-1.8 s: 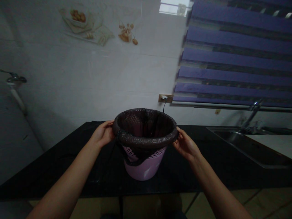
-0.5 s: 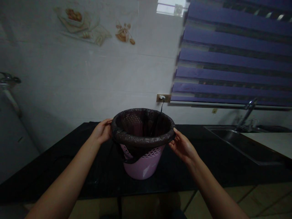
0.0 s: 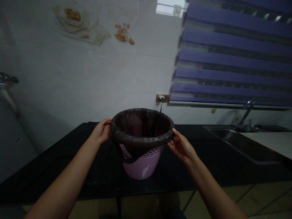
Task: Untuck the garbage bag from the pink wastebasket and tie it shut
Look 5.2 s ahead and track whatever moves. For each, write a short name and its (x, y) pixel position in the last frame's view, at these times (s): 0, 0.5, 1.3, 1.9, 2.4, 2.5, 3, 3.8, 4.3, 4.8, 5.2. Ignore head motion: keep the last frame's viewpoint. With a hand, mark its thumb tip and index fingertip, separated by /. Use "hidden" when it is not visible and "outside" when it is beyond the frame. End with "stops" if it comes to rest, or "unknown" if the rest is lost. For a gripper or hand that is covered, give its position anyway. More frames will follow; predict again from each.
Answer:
left hand: (113, 121)/(114, 121) (110, 121)/(112, 122) (120, 142)/(123, 131) (129, 148)/(137, 137) (129, 145)/(135, 138) (129, 145)/(135, 138) (127, 144)/(133, 137) (123, 143)/(127, 136) (122, 142)/(126, 136) (120, 142)/(124, 135) (119, 141)/(123, 136)

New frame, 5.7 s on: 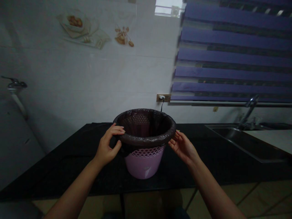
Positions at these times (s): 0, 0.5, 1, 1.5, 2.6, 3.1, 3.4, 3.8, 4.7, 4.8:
right hand: (174, 131)/(171, 131) (175, 132)/(172, 131) (176, 132)/(172, 132) (180, 127)/(183, 135) (165, 114)/(165, 117) stops

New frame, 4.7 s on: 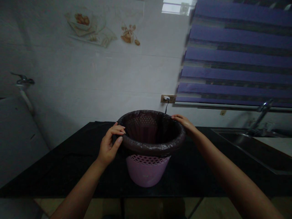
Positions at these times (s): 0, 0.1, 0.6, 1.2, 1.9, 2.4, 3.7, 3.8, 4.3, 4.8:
left hand: (120, 136)/(122, 134) (121, 136)/(122, 134) (121, 136)/(122, 134) (120, 135)/(120, 133) (120, 134)/(120, 133) (119, 134)/(119, 132) (119, 133)/(118, 131) stops

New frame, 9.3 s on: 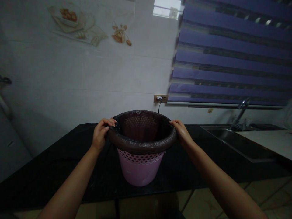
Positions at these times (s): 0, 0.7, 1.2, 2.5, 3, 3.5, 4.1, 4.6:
left hand: (109, 127)/(110, 125) (110, 126)/(110, 125) (108, 126)/(109, 123) (113, 138)/(115, 140) (113, 138)/(115, 139) (114, 139)/(116, 141) (113, 139)/(115, 140) (110, 137)/(111, 139)
right hand: (170, 121)/(171, 123) (170, 121)/(171, 123) (176, 117)/(170, 123) (171, 135)/(169, 141) (171, 134)/(168, 138) (169, 136)/(169, 140) (171, 135)/(170, 137) (174, 131)/(172, 135)

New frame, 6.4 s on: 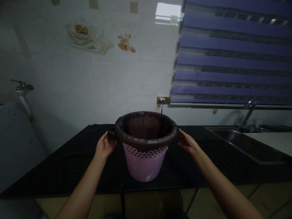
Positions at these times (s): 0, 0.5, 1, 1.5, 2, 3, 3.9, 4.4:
left hand: (109, 133)/(111, 131) (106, 128)/(108, 127) (104, 123)/(106, 122) (104, 121)/(106, 120) (105, 127)/(107, 127) (124, 139)/(124, 133) (123, 134)/(124, 133) (123, 130)/(122, 127)
right hand: (177, 129)/(174, 132) (179, 126)/(177, 126) (181, 122)/(178, 122) (181, 121)/(178, 121) unknown

